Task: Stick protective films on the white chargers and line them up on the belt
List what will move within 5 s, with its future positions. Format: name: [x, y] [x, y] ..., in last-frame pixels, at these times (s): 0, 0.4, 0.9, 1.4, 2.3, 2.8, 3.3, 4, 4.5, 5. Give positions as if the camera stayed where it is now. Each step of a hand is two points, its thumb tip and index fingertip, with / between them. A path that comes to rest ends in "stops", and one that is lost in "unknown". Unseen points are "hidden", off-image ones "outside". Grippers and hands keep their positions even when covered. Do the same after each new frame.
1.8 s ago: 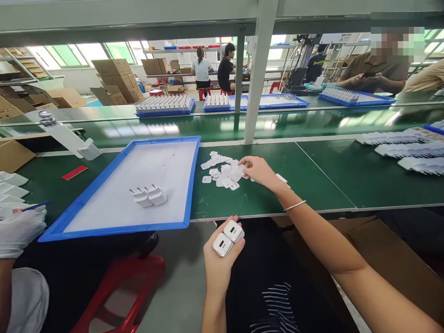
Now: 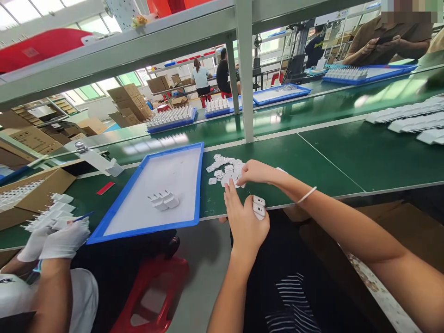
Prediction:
pair of white chargers: [259, 207] [269, 214] [270, 214] [260, 222] [263, 223] [269, 224] [270, 225] [270, 229] [267, 227] [269, 218]
small stack of white protective films: hidden [258, 192] [256, 196] [254, 200] [247, 205] [253, 206] [255, 207] [261, 207] [256, 205] [253, 200]
left hand: [257, 208]/[257, 198] [271, 209]/[266, 190] [274, 209]/[267, 189] [282, 234]/[270, 211] [270, 219]/[263, 200] [276, 222]/[271, 202] [276, 221]/[273, 202] [285, 234]/[283, 213] [281, 230]/[276, 209] [276, 216]/[268, 199]
right hand: [238, 185]/[248, 181] [255, 204]/[265, 198] [248, 203]/[267, 200] [257, 198]/[261, 196] [277, 211]/[276, 207] [278, 212]/[278, 210] [275, 215]/[278, 203] [270, 208]/[269, 201] [279, 197]/[288, 201] [274, 221]/[281, 226]

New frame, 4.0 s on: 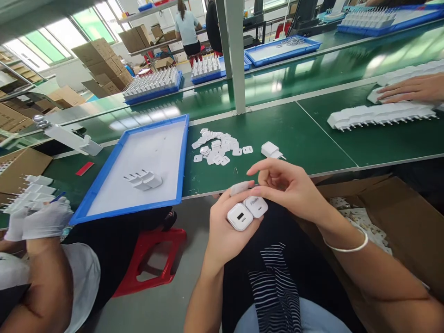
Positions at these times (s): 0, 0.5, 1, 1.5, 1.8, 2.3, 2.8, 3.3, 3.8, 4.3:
pair of white chargers: [248, 211] [244, 208] [245, 199] [243, 201] [243, 201] [243, 200] [244, 198] [245, 201] stops
small stack of white protective films: [239, 188] [235, 186] [232, 181] stops
left hand: [263, 215]/[261, 194] [259, 211]/[255, 190] [256, 197]/[247, 179] [257, 197]/[245, 180] [256, 196]/[246, 180] [256, 195]/[246, 179] [254, 195]/[247, 179] [260, 199]/[249, 181] [259, 202]/[251, 183] [264, 203]/[251, 183]
right hand: [247, 190]/[248, 181] [260, 177]/[269, 181] [249, 204]/[258, 208] [248, 202]/[258, 211] [248, 208]/[259, 211] [248, 204]/[259, 210] [244, 208]/[259, 210] [252, 203]/[267, 197] [248, 206]/[269, 202] [261, 201]/[269, 202]

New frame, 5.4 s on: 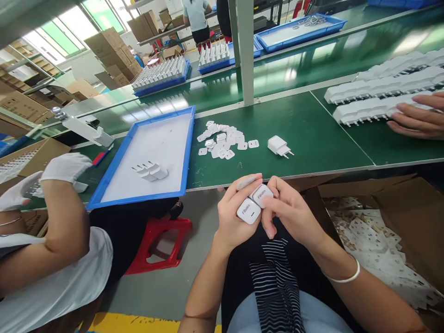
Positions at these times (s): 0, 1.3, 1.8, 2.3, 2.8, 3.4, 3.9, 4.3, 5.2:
pair of white chargers: [255, 203] hidden [162, 153] stops
white charger: [278, 145] [275, 137] [318, 106] [313, 111] [282, 170] [268, 213] [253, 208] [250, 206] [263, 212]
white charger: hidden hidden hidden hidden [293, 157] [290, 207] [276, 208] [272, 204] [276, 195]
small stack of white protective films: [246, 182] hidden hidden hidden [273, 153] [274, 183] [268, 182] [265, 181] [263, 179]
left hand: [266, 202]/[265, 181] [210, 131]/[210, 122] [241, 177]/[245, 169] [254, 176]/[255, 167] [304, 169]/[291, 151] [293, 221]/[300, 204] [286, 230]/[284, 202] [284, 225]/[279, 196] [277, 202]/[277, 182]
right hand: [258, 196]/[274, 199] [274, 141]/[277, 138] [310, 110]/[335, 99] [309, 114]/[325, 95] [282, 182]/[316, 156] [284, 181]/[280, 175] [285, 175]/[288, 178] [282, 180]/[287, 180] [287, 198]/[287, 187]

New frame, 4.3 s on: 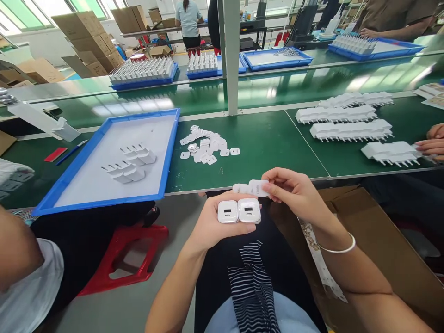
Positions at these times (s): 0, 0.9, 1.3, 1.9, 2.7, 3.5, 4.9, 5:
white charger: [228, 212] [240, 218] [243, 218] [244, 218] [244, 218] [237, 213] [242, 210] [242, 210]
white charger: [249, 210] [253, 202] [254, 202] [256, 203] [257, 204] [255, 206] [250, 194] [250, 195]
small stack of white protective films: [243, 189] [242, 186] [244, 186] [246, 188] [246, 188] [245, 188] [236, 185] [236, 185]
left hand: [258, 230]/[255, 203] [253, 208]/[253, 190] [255, 210]/[254, 189] [257, 211]/[258, 191] [257, 211]/[257, 191] [264, 219]/[260, 196] [252, 202]/[251, 185] [251, 203]/[250, 185]
right hand: [258, 188]/[262, 188] [261, 204]/[262, 194] [261, 205]/[263, 195] [261, 204]/[263, 198] [258, 203]/[263, 200] [262, 190]/[263, 180] [247, 208]/[252, 214] [246, 209]/[252, 214]

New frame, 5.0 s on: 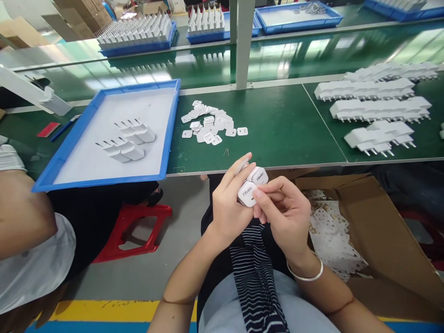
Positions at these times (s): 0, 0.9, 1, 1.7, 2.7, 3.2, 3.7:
white charger: [248, 193] [246, 193] [243, 190] [241, 189] [247, 190] [252, 199] [239, 190]
small stack of white protective films: [242, 166] [242, 168] [242, 165] [241, 165] [245, 163] [253, 170] [236, 164]
left hand: [258, 186]/[259, 166] [254, 185]/[260, 168] [259, 186]/[261, 168] [261, 189]/[262, 168] [263, 188]/[267, 164] [261, 190]/[270, 169] [253, 186]/[258, 165]
right hand: [253, 192]/[260, 198] [249, 190]/[265, 196] [252, 188]/[264, 193] [249, 199]/[260, 182] [255, 200]/[274, 157] [246, 194]/[266, 154] [236, 199]/[261, 149]

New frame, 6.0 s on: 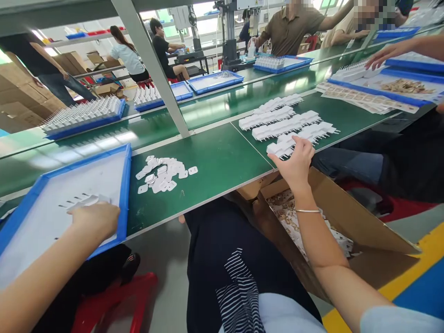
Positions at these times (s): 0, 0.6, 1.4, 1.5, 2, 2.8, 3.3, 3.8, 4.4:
white charger: [104, 200] [92, 220] [75, 250] [75, 250] [75, 250] hidden hidden hidden hidden
pair of white chargers: [281, 149] [257, 167] [195, 232] [201, 240] [208, 251] [205, 247] [206, 247] [206, 248] [201, 244]
small stack of white protective films: hidden [197, 206] [186, 217] [193, 220] [201, 229] [196, 227] [197, 228] [198, 229] [194, 226]
left hand: [123, 207]/[113, 224] [210, 215]/[208, 204] [215, 234]/[202, 214] [220, 248]/[209, 222] [223, 260]/[218, 235] [215, 247]/[211, 226] [216, 247]/[213, 226] [217, 248]/[214, 228] [220, 246]/[210, 224]
right hand: [267, 156]/[286, 143] [248, 173]/[261, 160] [223, 229]/[212, 222] [221, 217]/[213, 216] [213, 213]/[215, 217] [211, 236]/[208, 231] [210, 236]/[210, 230] [209, 241]/[218, 226] [208, 237]/[217, 225]

